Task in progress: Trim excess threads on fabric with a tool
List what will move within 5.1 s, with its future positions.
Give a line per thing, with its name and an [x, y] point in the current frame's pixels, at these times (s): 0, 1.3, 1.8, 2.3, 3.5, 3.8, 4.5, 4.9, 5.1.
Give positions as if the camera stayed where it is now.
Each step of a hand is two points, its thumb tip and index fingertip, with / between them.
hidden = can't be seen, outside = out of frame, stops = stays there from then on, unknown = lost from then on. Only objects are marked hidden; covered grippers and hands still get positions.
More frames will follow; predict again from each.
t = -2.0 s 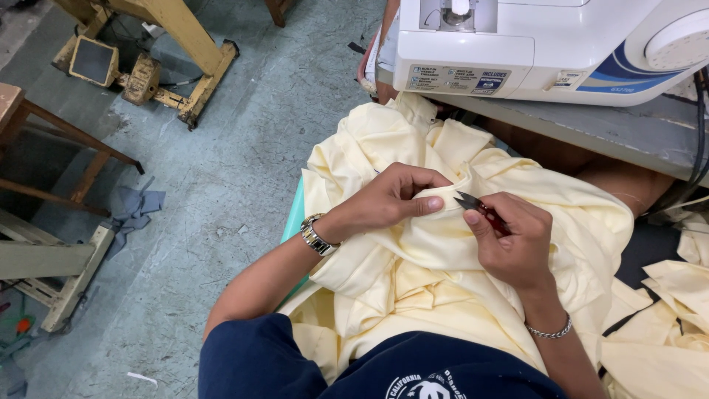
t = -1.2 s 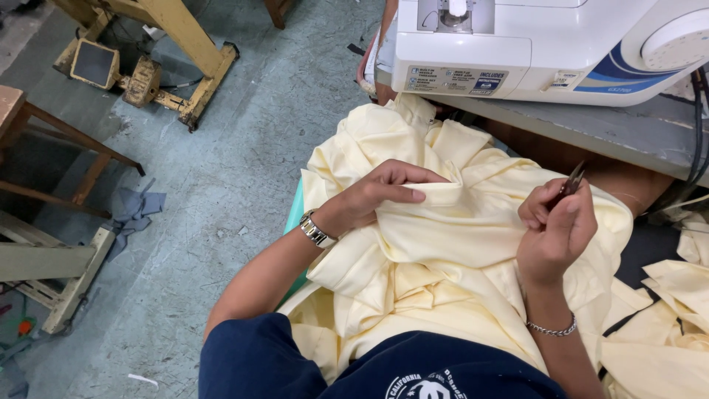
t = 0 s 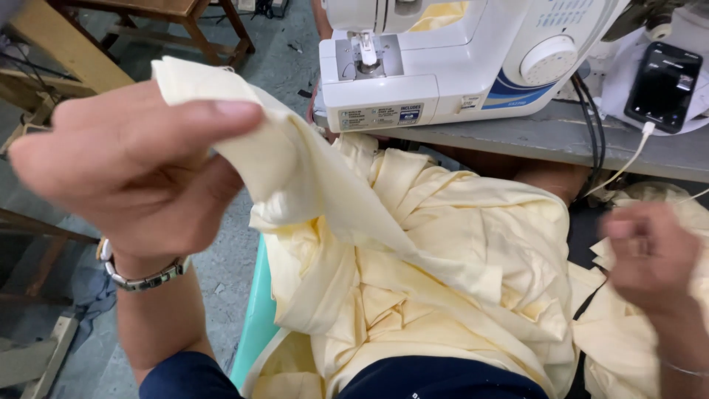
red-handled thread snips: hidden hidden hidden hidden [386, 187] [386, 191] [409, 179] [447, 185] [475, 197]
pale yellow shirt with embroidered logo: [388, 227] [437, 225] [466, 68] [442, 225] [445, 224] [454, 221] [443, 220] [439, 223] [449, 219]
left hand: [247, 128]/[246, 105] [412, 233]/[404, 217] [429, 37]/outside [372, 105]/[383, 68] [334, 174]/[326, 145] [345, 175]/[336, 145] [359, 198]/[361, 189] [362, 201]/[364, 208] [393, 209]/[392, 216]

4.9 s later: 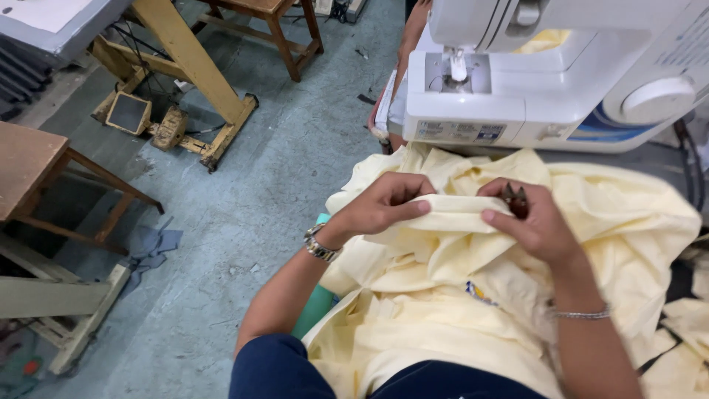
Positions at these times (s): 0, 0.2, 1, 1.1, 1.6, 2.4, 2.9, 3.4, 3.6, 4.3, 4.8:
red-handled thread snips: [515, 202] [543, 219] [518, 206] [500, 223] [488, 225] [491, 229] [491, 230] [501, 230] [501, 231] [523, 252] [507, 261]
pale yellow shirt with embroidered logo: [504, 238] [513, 236] [562, 248] [560, 252] [548, 242] [541, 238] [538, 238] [546, 237] [548, 235] [550, 236] [544, 234]
left hand: [431, 203]/[428, 210] [458, 216]/[454, 223] [465, 205]/[467, 200] [461, 203]/[463, 202] [458, 201]/[458, 208] [452, 204]/[449, 192] [453, 208]/[450, 199] [455, 209]/[449, 198] [437, 189]/[428, 175] [446, 214]/[442, 225] [450, 212]/[437, 228]
right hand: [485, 212]/[482, 201] [508, 223]/[511, 223] [497, 207]/[513, 198] [487, 219]/[498, 211] [482, 227]/[491, 225] [483, 226]/[491, 227] [481, 225]/[492, 229] [485, 224]/[499, 219] [483, 228]/[494, 226] [483, 255]/[496, 233] [492, 263]/[493, 257]

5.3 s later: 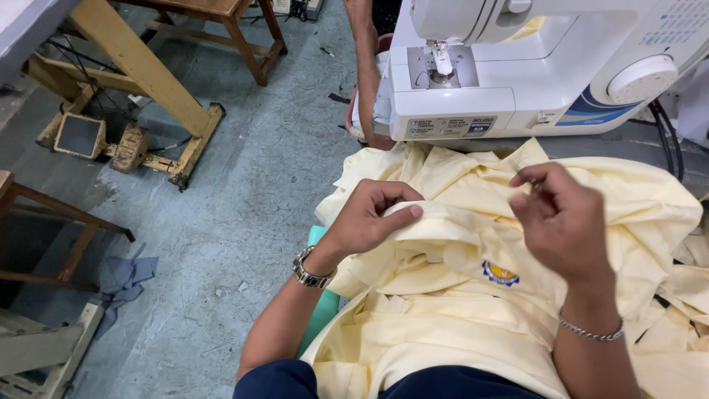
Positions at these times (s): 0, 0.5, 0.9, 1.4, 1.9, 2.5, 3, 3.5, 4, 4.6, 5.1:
red-handled thread snips: [539, 194] [457, 221] [460, 221] [456, 228] [471, 228] [470, 224] [467, 227] [474, 226] [473, 232] [493, 219] [542, 214]
left hand: [422, 206]/[419, 217] [423, 200]/[428, 210] [420, 197]/[426, 210] [420, 195]/[425, 202] [417, 193]/[422, 201] [424, 191]/[435, 201] [425, 195]/[437, 205] [422, 199]/[433, 207] [428, 203]/[437, 210] [413, 191]/[421, 192] [409, 200]/[410, 190]
right hand: [521, 196]/[517, 187] [450, 222]/[452, 218] [450, 223]/[455, 219] [460, 225]/[458, 240] [468, 225]/[466, 233] [462, 224]/[466, 228] [464, 224]/[466, 233] [458, 227]/[469, 218] [461, 228]/[472, 229] [471, 215]/[485, 209] [530, 218]/[527, 231]

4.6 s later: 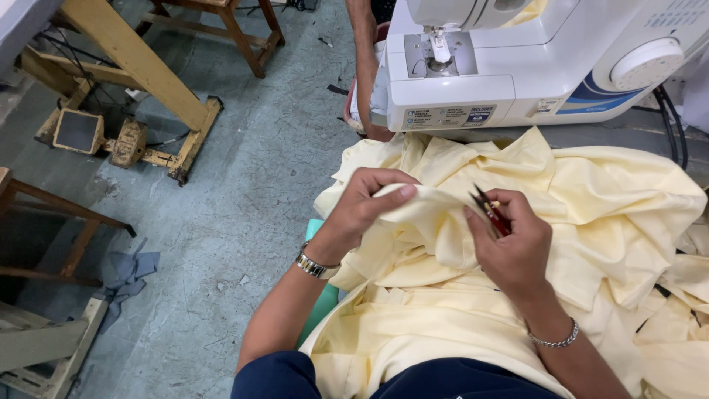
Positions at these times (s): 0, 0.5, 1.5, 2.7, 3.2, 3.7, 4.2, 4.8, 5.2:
red-handled thread snips: [492, 212] [542, 206] [504, 213] [473, 226] [468, 226] [484, 229] [475, 228] [500, 222] [534, 221]
pale yellow shirt with embroidered logo: [515, 216] [507, 222] [497, 224] [497, 217] [497, 216] [498, 217] [497, 217] [493, 221] [501, 224]
left hand: [410, 184]/[419, 184] [407, 193]/[407, 183] [439, 208]/[432, 222] [446, 231]/[446, 217] [447, 234]/[447, 217] [445, 232]/[446, 213] [446, 237]/[449, 219] [443, 227]/[445, 217] [408, 196]/[402, 202]
right hand: [469, 208]/[484, 202] [530, 210]/[527, 223] [488, 212]/[499, 207] [461, 229]/[468, 221] [459, 228]/[464, 224] [473, 227]/[477, 229] [467, 225]/[469, 224] [471, 225]/[487, 211] [529, 229]/[527, 235]

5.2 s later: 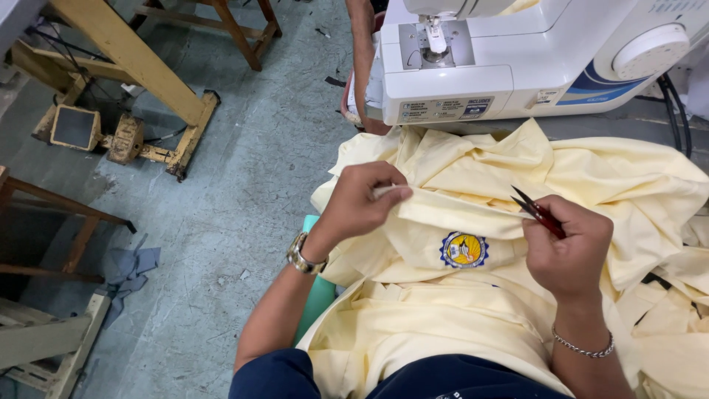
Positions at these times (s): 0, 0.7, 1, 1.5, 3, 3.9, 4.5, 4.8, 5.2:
red-handled thread snips: [538, 213] [514, 211] [479, 218] [476, 221] [479, 222] [528, 204] [522, 228] [517, 226] [514, 218]
left hand: [408, 188]/[402, 194] [442, 205]/[439, 217] [439, 205]/[445, 209] [439, 213]/[447, 212] [437, 198]/[444, 203] [423, 198]/[427, 200] [453, 232]/[449, 235] [435, 214]/[423, 227] [439, 202]/[433, 220]
right hand: [533, 221]/[531, 227] [517, 222]/[504, 208] [469, 222]/[478, 213] [463, 223]/[473, 217] [463, 221]/[474, 217] [525, 211]/[526, 202] [517, 235]/[511, 231] [496, 233]/[507, 218] [504, 232]/[509, 217]

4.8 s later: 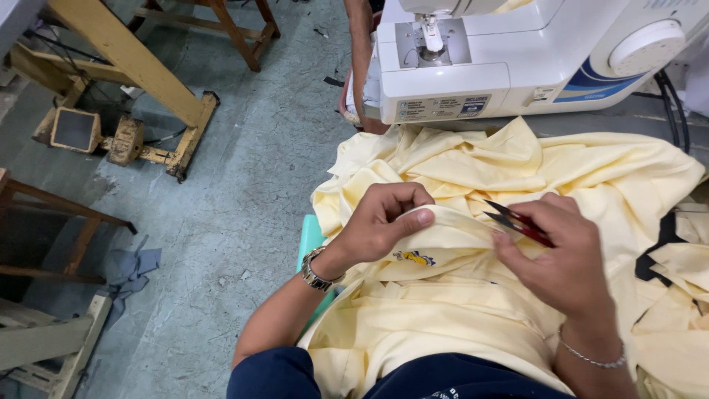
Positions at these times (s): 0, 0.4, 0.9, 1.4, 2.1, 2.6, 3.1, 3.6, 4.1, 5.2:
red-handled thread snips: [518, 223] [516, 215] [484, 219] [480, 221] [488, 221] [480, 223] [483, 223] [483, 223] [496, 214] hidden
pale yellow shirt with embroidered logo: [498, 205] [499, 207] [499, 204] [498, 204] [495, 205] [493, 205] [494, 206] [494, 206] [490, 206] [470, 210]
left hand: [435, 211]/[424, 224] [439, 199]/[433, 217] [444, 211]/[449, 212] [449, 229]/[452, 215] [454, 233]/[455, 225] [454, 237]/[452, 229] [454, 238]/[451, 230] [453, 238]/[453, 227] [419, 191]/[418, 196] [396, 231]/[401, 241]
right hand: [498, 230]/[509, 215] [505, 229]/[510, 214] [472, 226]/[486, 218] [469, 225]/[483, 221] [478, 224]/[493, 220] [472, 224]/[487, 224] [475, 223]/[489, 224] [475, 225]/[489, 224] [467, 229]/[500, 218] [453, 225]/[490, 239]

